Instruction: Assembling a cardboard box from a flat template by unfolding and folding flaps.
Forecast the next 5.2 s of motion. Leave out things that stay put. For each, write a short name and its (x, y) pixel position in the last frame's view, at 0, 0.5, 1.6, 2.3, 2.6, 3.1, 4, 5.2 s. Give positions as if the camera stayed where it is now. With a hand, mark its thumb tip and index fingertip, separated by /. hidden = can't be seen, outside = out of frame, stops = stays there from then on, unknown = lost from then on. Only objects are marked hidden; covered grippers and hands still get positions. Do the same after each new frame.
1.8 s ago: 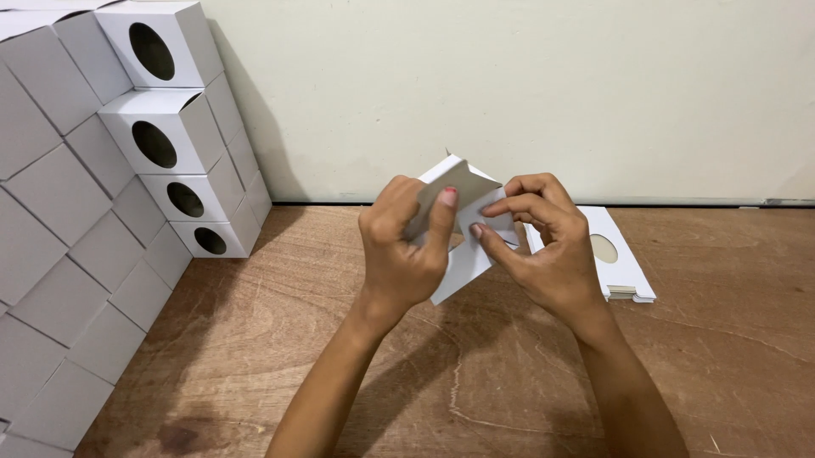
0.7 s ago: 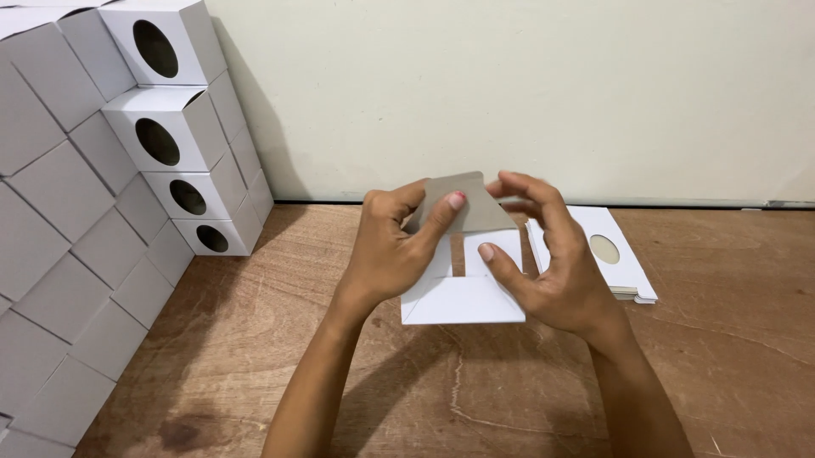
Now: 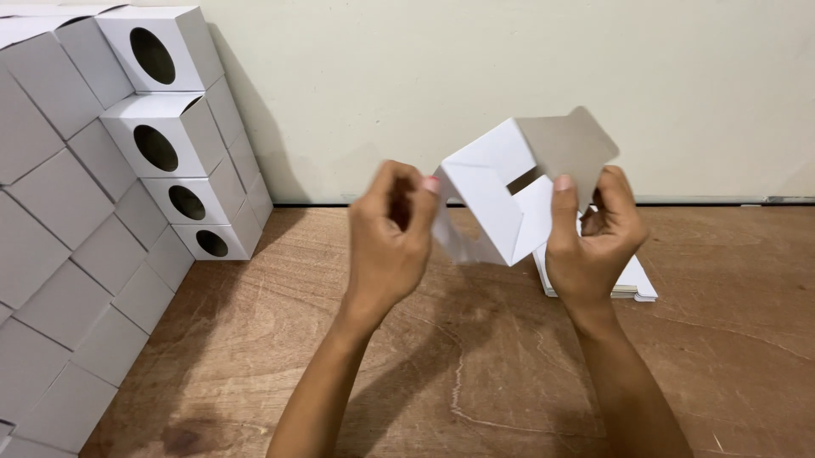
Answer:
white cardboard box with oval window: (499, 193) (460, 189) (462, 206) (471, 209) (482, 208) (508, 199) (496, 211) (500, 208)
left hand: (431, 191)/(430, 197) (416, 190)/(411, 159) (451, 188)/(434, 170) (460, 194)/(447, 191) (446, 188)/(433, 188) (467, 200)/(452, 198) (482, 268)/(418, 124) (501, 272)/(464, 147)
right hand: (567, 182)/(564, 183) (494, 229)/(492, 184) (491, 228)/(511, 205) (480, 232)/(535, 173) (500, 231)/(521, 151) (514, 236)/(558, 143) (534, 238)/(561, 180) (533, 253)/(535, 246)

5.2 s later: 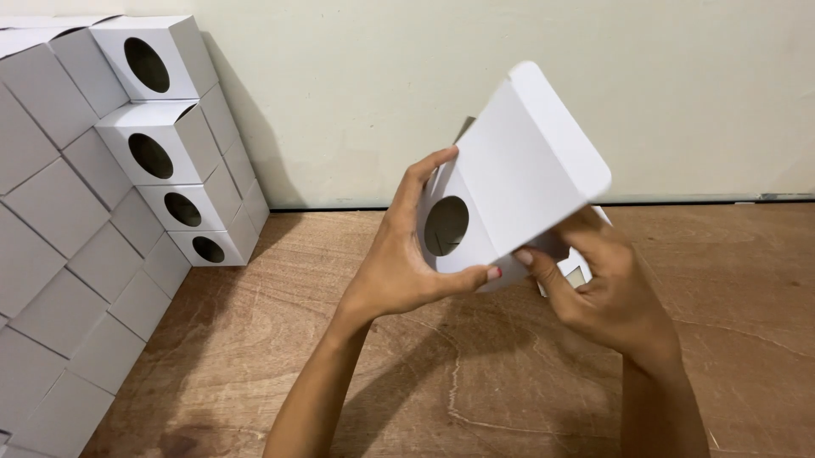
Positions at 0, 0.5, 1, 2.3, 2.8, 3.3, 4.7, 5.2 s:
white cardboard box with oval window: (490, 210) (466, 209) (480, 222) (500, 222) (495, 227) (494, 222) (509, 193) (513, 194)
left hand: (491, 274)/(453, 151) (476, 226)/(422, 143) (477, 248)/(452, 160) (507, 263)/(485, 232) (487, 243)/(472, 225) (493, 241)/(479, 236) (502, 231)/(486, 200) (497, 226)/(487, 198)
right hand: (524, 254)/(525, 247) (500, 244)/(497, 229) (501, 272)/(515, 225) (517, 232)/(518, 234) (526, 267)/(519, 225) (514, 262)/(533, 252) (526, 227)/(524, 224) (533, 221)/(528, 220)

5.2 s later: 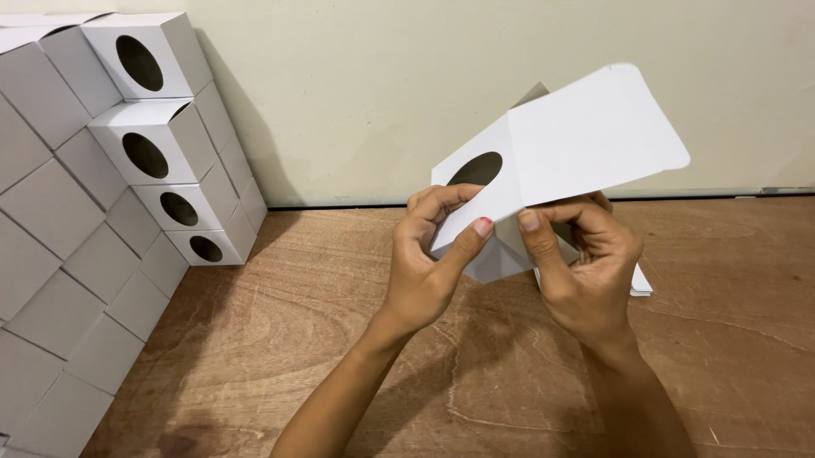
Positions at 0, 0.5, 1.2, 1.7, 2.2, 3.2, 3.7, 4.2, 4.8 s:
white cardboard box with oval window: (509, 191) (507, 201) (507, 202) (510, 207) (504, 200) (481, 192) (478, 194) (485, 194) (473, 225)
left hand: (493, 223)/(483, 195) (481, 224)/(477, 204) (487, 220)/(480, 200) (488, 225)/(481, 201) (488, 224)/(480, 195) (455, 196)/(449, 179) (450, 197)/(442, 172) (445, 195)/(445, 174) (387, 162)/(440, 184)
right hand: (529, 217)/(525, 217) (509, 235)/(514, 224) (507, 225)/(509, 235) (504, 223)/(510, 243) (519, 215)/(521, 219) (525, 204)/(510, 227) (530, 217)/(513, 228) (570, 220)/(522, 179) (626, 230)/(578, 190)

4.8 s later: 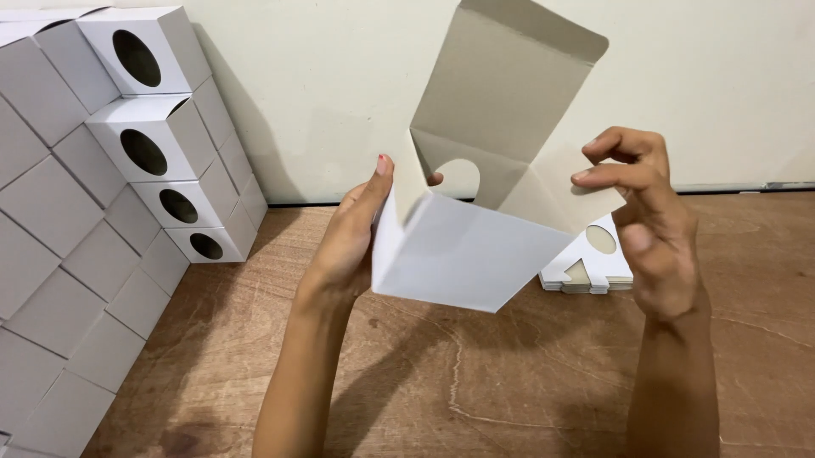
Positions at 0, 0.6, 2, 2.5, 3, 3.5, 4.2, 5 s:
white cardboard box with oval window: (474, 223) (513, 234) (467, 208) (470, 218) (470, 216) (470, 216) (453, 208) (454, 204)
left hand: (386, 158)/(440, 180) (385, 162)/(400, 136) (496, 261)/(445, 162) (493, 234)/(449, 180) (490, 232)/(443, 180) (493, 233)/(445, 183) (479, 223)/(425, 177) (478, 225)/(426, 175)
right hand: (629, 228)/(581, 187) (565, 200)/(589, 178) (511, 247)/(526, 225) (507, 230)/(519, 216) (509, 226)/(517, 215) (513, 239)/(516, 230) (500, 261)/(499, 220) (497, 247)/(506, 246)

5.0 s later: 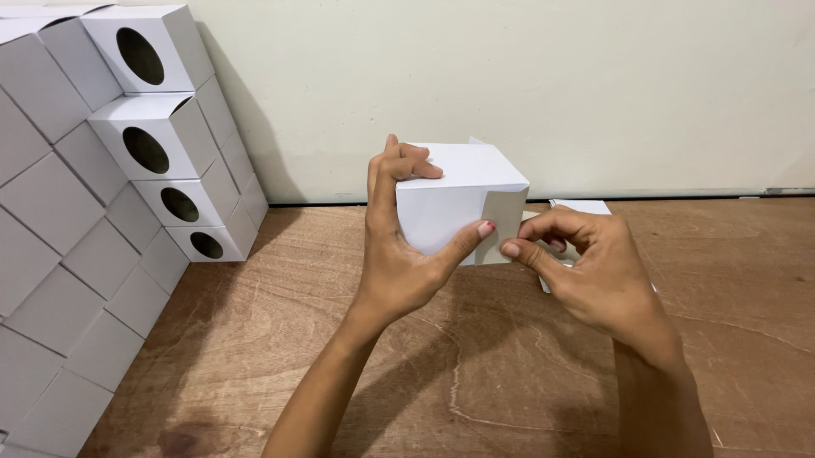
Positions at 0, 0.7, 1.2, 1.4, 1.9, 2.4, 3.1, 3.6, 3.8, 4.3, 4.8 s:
white cardboard box with oval window: (461, 204) (477, 214) (481, 213) (486, 213) (477, 209) (481, 200) (433, 190) (440, 190) (457, 205) (477, 200) (480, 202)
left hand: (487, 224)/(435, 174) (500, 243)/(453, 184) (503, 247)/(454, 189) (508, 247)/(459, 188) (500, 236)/(451, 179) (508, 262)/(445, 157) (423, 189)/(364, 116) (426, 176)/(358, 116) (434, 187)/(395, 131) (473, 208)/(409, 122) (446, 198)/(425, 129)
right hand: (503, 247)/(512, 247) (530, 227)/(535, 248) (539, 215)/(533, 234) (550, 211)/(548, 242) (540, 208)/(531, 231) (533, 231)/(538, 248) (574, 237)/(574, 216) (518, 253)/(507, 191) (497, 259)/(534, 191) (499, 249)/(554, 201) (536, 224)/(542, 193)

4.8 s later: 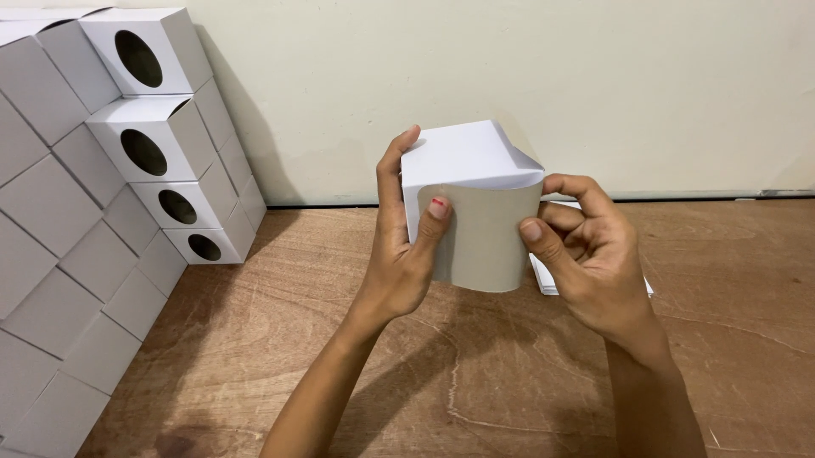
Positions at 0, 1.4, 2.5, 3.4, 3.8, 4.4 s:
white cardboard box with oval window: (471, 204) (480, 214) (464, 210) (444, 201) (443, 201) (431, 197)
left hand: (436, 199)/(416, 132) (437, 215)/(433, 150) (415, 202)/(412, 141) (394, 193)/(387, 137) (389, 190)/(383, 133) (375, 189)/(370, 134)
right hand: (527, 225)/(533, 193) (552, 211)/(549, 206) (528, 215)/(528, 221) (510, 224)/(508, 226) (507, 231)/(505, 228) (504, 234)/(503, 243)

